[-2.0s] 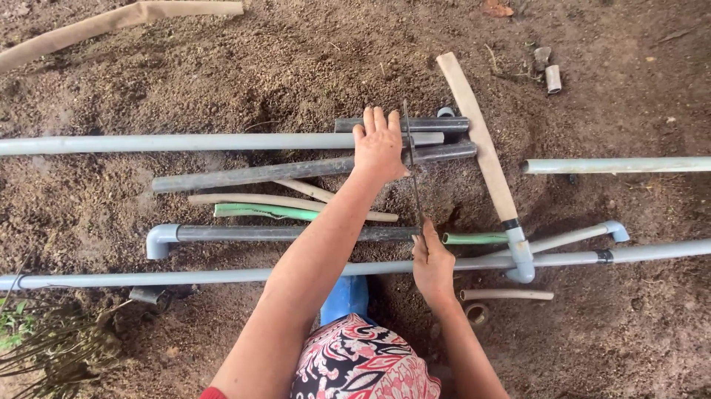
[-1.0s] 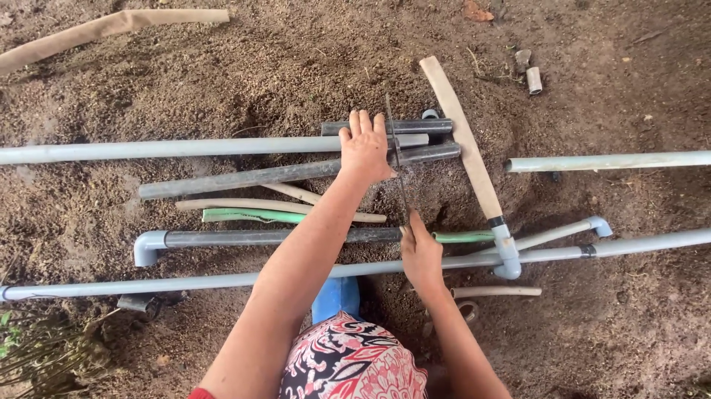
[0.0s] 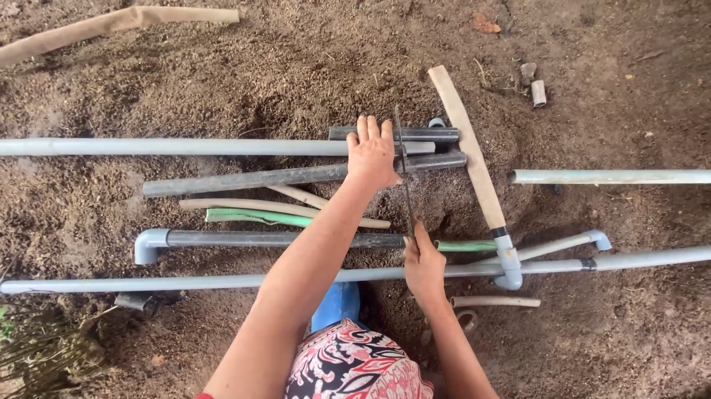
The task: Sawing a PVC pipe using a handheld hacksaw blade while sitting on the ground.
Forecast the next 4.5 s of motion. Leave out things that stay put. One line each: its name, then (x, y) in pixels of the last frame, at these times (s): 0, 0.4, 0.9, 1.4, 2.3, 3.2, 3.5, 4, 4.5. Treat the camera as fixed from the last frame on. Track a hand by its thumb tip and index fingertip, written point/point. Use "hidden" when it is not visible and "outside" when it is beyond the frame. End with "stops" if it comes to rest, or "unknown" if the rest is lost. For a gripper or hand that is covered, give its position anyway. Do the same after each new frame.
hacksaw blade: (404, 173) (405, 177) (406, 180) (437, 196) (596, 102) (483, 43) outside outside (501, 46)
short dark PVC pipe piece: (397, 150) (397, 150) (397, 148) (415, 147) outside (447, 21) (462, 4) outside outside
left hand: (397, 184)/(384, 121) (398, 184)/(384, 122) (398, 184)/(385, 116) (409, 161)/(395, 142) outside outside/(420, 6) outside/(433, 2) outside outside
right hand: (410, 240)/(416, 218) (414, 241)/(418, 219) (412, 250)/(420, 223) (431, 276)/(439, 245) (522, 286)/(512, 267) (481, 193)/(481, 142) (485, 184)/(489, 135) (571, 237)/(574, 175) (524, 270)/(521, 209)

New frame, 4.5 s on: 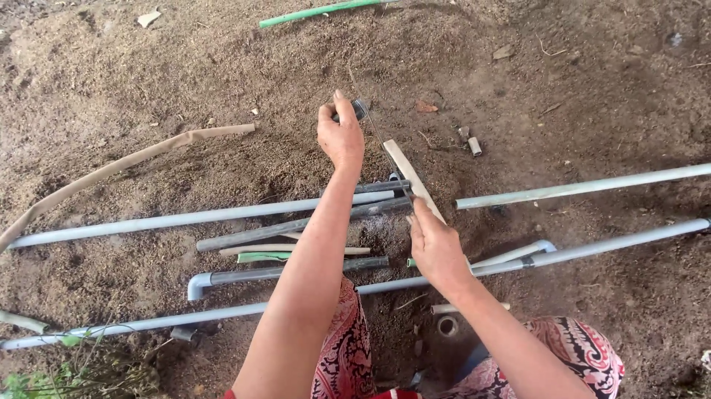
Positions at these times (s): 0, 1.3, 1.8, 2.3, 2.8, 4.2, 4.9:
hacksaw blade: (378, 135) (374, 139) (374, 138) (370, 143) (368, 141) (400, 107) (375, 140)
short dark PVC pipe piece: (355, 111) (355, 116) (353, 115) (348, 113) (344, 111) (396, 121) (360, 121)
left hand: (341, 92)/(349, 109) (335, 95)/(348, 112) (338, 93)/(347, 112) (331, 94)/(342, 111) (327, 94)/(339, 111) (374, 100)/(386, 115) (341, 107)/(357, 116)
right hand: (415, 218)/(409, 193) (414, 213)/(407, 191) (411, 222)/(407, 198) (410, 225)/(404, 200) (412, 225)/(405, 202) (420, 193)/(412, 173) (415, 211)/(406, 195)

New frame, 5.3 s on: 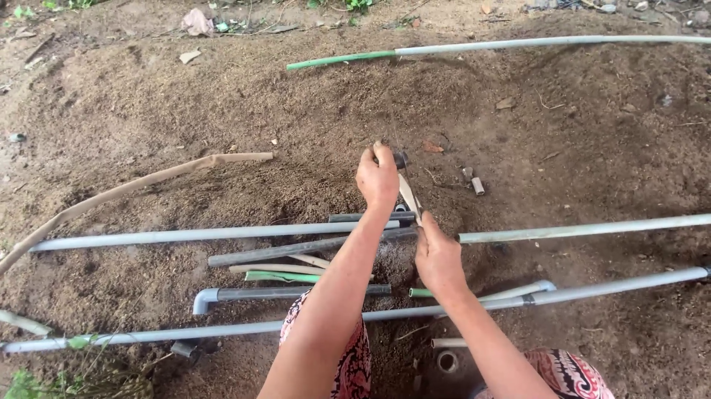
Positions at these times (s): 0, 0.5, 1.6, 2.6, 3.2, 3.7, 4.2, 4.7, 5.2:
hacksaw blade: (402, 168) (411, 151) (425, 139) (374, 166) (384, 169) (390, 170) (396, 150) (386, 170) (391, 153)
short dark PVC pipe piece: (397, 161) (410, 174) (414, 158) (358, 144) (375, 151) (383, 158) (395, 161) (373, 152) (387, 156)
left hand: (376, 146)/(388, 159) (398, 153)/(405, 170) (395, 135)/(398, 153) (336, 129)/(351, 141) (355, 133)/(369, 146) (362, 138)/(374, 150) (371, 140)/(381, 157) (358, 132)/(371, 146) (367, 140)/(374, 156)
right hand: (419, 232)/(419, 213) (424, 222)/(418, 204) (436, 224)/(434, 205) (412, 244)/(406, 220) (416, 239)/(408, 217) (416, 236)/(410, 215) (419, 233)/(414, 209) (409, 232)/(402, 209) (414, 229)/(413, 208)

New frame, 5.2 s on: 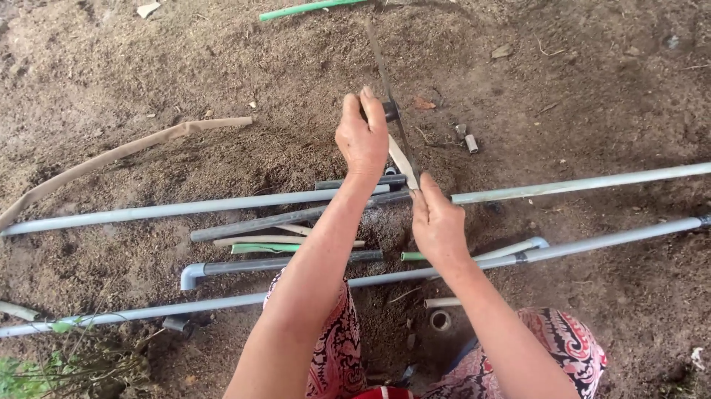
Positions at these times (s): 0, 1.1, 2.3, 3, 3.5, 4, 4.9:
hacksaw blade: (392, 107) (413, 96) (373, 126) (394, 99) (389, 114) (378, 125) (377, 129)
short dark PVC pipe piece: (388, 111) (406, 114) (353, 97) (387, 109) (381, 111) (361, 106) (358, 101)
left hand: (365, 92)/(373, 111) (386, 87)/(397, 108) (329, 83)/(348, 96) (365, 84)/(379, 102) (358, 87)/(374, 104) (345, 88)/(362, 102) (336, 82)/(355, 96)
right hand: (417, 193)/(416, 170) (428, 185)/(421, 162) (405, 200)/(396, 179) (414, 190)/(408, 164) (414, 192)/(405, 168) (408, 195)/(400, 174) (406, 198)/(398, 182)

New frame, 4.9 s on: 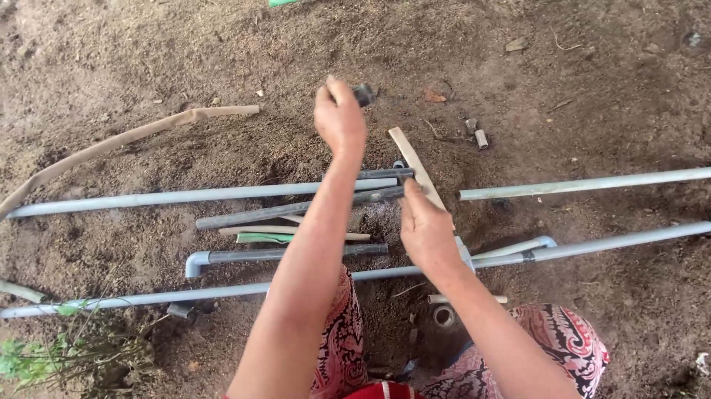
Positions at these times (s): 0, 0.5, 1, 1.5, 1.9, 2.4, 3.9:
hacksaw blade: (380, 124) (385, 125) (406, 90) (383, 107) (394, 115) (406, 94) (380, 110)
short dark PVC pipe piece: (361, 95) (368, 99) (401, 111) (376, 98) (380, 101) (402, 113) (370, 104)
left hand: (339, 76)/(358, 91) (345, 79)/(365, 93) (379, 85)/(391, 105) (350, 77)/(369, 92) (355, 81)/(374, 95) (377, 85)/(391, 106) (344, 80)/(363, 102)
right hand: (408, 194)/(400, 178) (412, 196)/(402, 175) (421, 182)/(414, 166) (415, 194)/(407, 167) (415, 195)/(409, 169) (422, 192)/(418, 165) (420, 205)/(415, 178)

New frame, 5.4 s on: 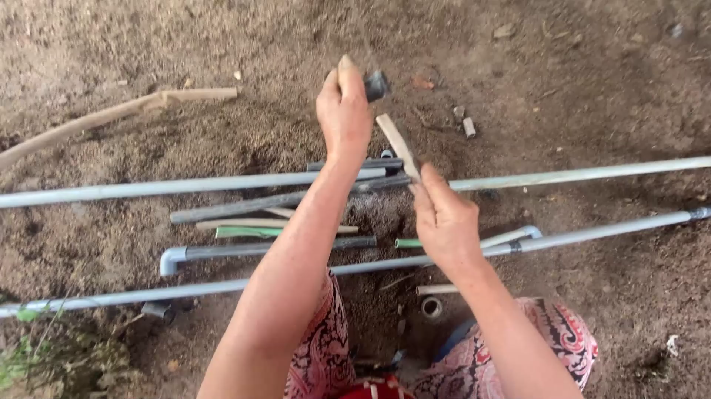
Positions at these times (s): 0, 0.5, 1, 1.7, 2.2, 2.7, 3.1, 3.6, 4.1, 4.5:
hacksaw blade: (397, 109) (398, 100) (397, 102) (392, 98) (386, 97) (400, 92) (405, 94) (410, 89) (407, 85) (412, 94)
short dark PVC pipe piece: (374, 86) (382, 79) (381, 85) (370, 75) (366, 75) (389, 83) (397, 95) (405, 109) (403, 116) (409, 114)
left hand: (344, 61)/(366, 82) (348, 58)/(366, 81) (348, 60)/(370, 84) (338, 53)/(360, 72) (332, 50)/(355, 70) (359, 60)/(379, 74) (367, 69)/(385, 91) (380, 81)/(392, 108) (386, 86)/(389, 112) (408, 97)/(397, 116)
right hand: (415, 185)/(413, 163) (421, 191)/(425, 161) (419, 188)/(423, 158) (417, 191)/(421, 161) (413, 195)/(415, 170) (419, 182)/(419, 158) (420, 172)/(414, 148) (414, 173)/(416, 149) (412, 176)/(412, 157) (421, 184)/(418, 173)

